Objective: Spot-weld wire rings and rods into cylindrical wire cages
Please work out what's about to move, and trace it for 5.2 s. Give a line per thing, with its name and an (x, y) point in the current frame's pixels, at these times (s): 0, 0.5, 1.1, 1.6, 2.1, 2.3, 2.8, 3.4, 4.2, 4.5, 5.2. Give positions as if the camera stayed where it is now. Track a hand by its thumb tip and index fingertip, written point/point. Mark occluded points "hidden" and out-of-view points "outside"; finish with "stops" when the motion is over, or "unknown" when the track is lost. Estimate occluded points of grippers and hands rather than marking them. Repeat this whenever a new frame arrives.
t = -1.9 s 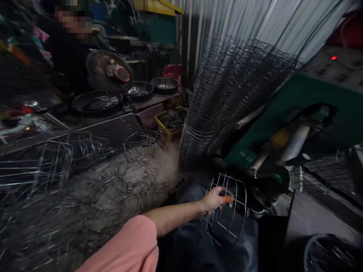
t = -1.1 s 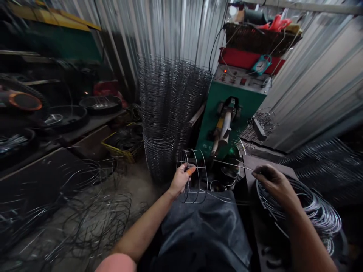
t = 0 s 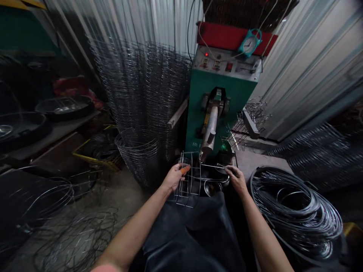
cylindrical wire cage: (188, 178) (189, 177) (188, 178) (188, 171) (189, 173) (190, 173) (191, 170) (174, 191) (187, 202) (183, 201) (190, 184)
curved wire rods: (216, 170) (216, 168) (216, 168) (219, 168) (211, 167) (211, 168) (210, 166) (217, 190) (217, 190) (214, 192) (210, 174)
left hand: (192, 168)/(188, 167) (193, 166)/(190, 166) (194, 165)/(190, 165) (191, 162)/(189, 162) (192, 163)/(189, 163) (193, 161)/(189, 161) (194, 157)/(190, 158) (171, 180)/(172, 178) (191, 226)/(179, 200) (187, 201)/(181, 189) (194, 175)/(187, 171)
right hand: (225, 169)/(224, 169) (226, 168)/(224, 167) (226, 168)/(225, 167) (227, 180)/(225, 178) (211, 168)/(210, 168) (211, 166)/(210, 166) (211, 162)/(210, 162) (237, 193)/(237, 179) (200, 214)/(196, 219) (207, 207)/(207, 203) (209, 167)/(210, 168)

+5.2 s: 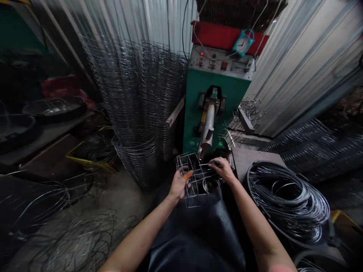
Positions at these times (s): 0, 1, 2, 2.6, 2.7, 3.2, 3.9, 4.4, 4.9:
cylindrical wire cage: (191, 180) (193, 174) (190, 170) (191, 169) (191, 169) (192, 167) (171, 195) (193, 258) (196, 247)
curved wire rods: (209, 169) (212, 163) (210, 161) (209, 160) (209, 160) (209, 160) (217, 179) (210, 158) (200, 165)
left hand: (194, 170)/(187, 167) (195, 163)/(188, 161) (191, 162)/(185, 160) (192, 159)/(186, 158) (192, 159)/(186, 157) (193, 156)/(188, 155) (149, 185)/(154, 171) (196, 167)/(198, 157) unknown
right hand: (208, 163)/(209, 164) (216, 161)/(217, 159) (211, 162)/(215, 163) (211, 159)/(215, 160) (211, 158)/(215, 159) (210, 156)/(215, 159) (234, 185)/(232, 178) (224, 166)/(219, 160) (209, 171)/(205, 168)

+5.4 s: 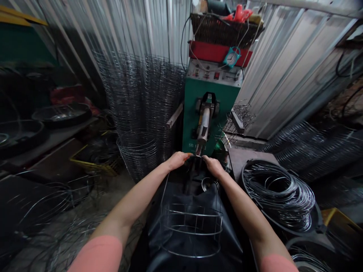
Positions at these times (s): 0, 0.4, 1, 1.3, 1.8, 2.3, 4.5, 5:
cylindrical wire cage: (192, 229) (190, 229) (189, 227) (191, 225) (194, 228) (191, 225) (186, 222) (185, 226)
curved wire rods: (197, 156) (196, 157) (197, 157) (198, 156) (198, 157) (199, 157) (190, 159) (204, 175)
left hand: (188, 159)/(193, 155) (189, 160)/(194, 157) (189, 157)/(194, 157) (189, 157)/(194, 156) (191, 158)/(194, 157) (189, 158)/(190, 158) (158, 223)/(158, 220) (170, 214)/(164, 206)
right hand: (205, 161)/(202, 158) (204, 161)/(201, 158) (203, 160)/(201, 160) (203, 159)/(202, 162) (205, 160)/(204, 162) (208, 164)/(206, 164) unknown

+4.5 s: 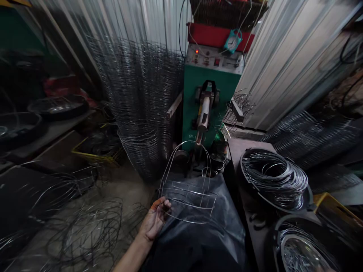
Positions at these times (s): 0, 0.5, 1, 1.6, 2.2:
cylindrical wire cage: (188, 202) (188, 204) (186, 167) (179, 173) (179, 166)
curved wire rods: (190, 147) (204, 160) (208, 147) (199, 153) (195, 149)
left hand: (163, 204)/(162, 201) (174, 194)/(167, 188) (182, 165)/(173, 160) (175, 168)/(169, 165) (173, 160)/(169, 160)

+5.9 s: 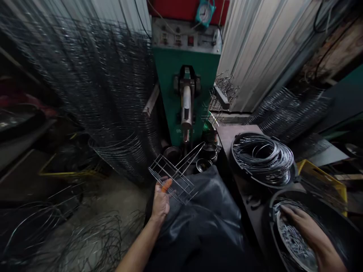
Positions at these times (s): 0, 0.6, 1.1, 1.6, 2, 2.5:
curved wire rods: (192, 156) (188, 154) (189, 153) (189, 153) (190, 150) (189, 146)
left hand: (169, 182)/(166, 179) (168, 182)/(166, 182) (170, 182)/(168, 183) (161, 181)/(153, 175) (191, 160)/(184, 152) (189, 154)/(182, 151)
right hand: (278, 206)/(276, 208) (213, 164)/(215, 170) (196, 150)/(196, 157) (193, 150)/(194, 157) (193, 150)/(194, 157) (191, 145)/(192, 151)

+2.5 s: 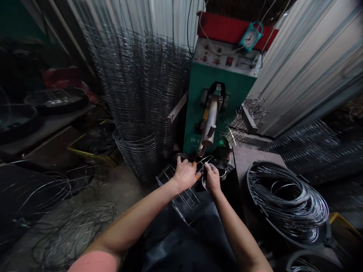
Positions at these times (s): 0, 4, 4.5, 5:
cylindrical wire cage: hidden hidden (110, 119) (178, 191)
left hand: (201, 173)/(195, 167) (143, 150)/(139, 136) (84, 121)/(88, 128) (147, 160)/(150, 163)

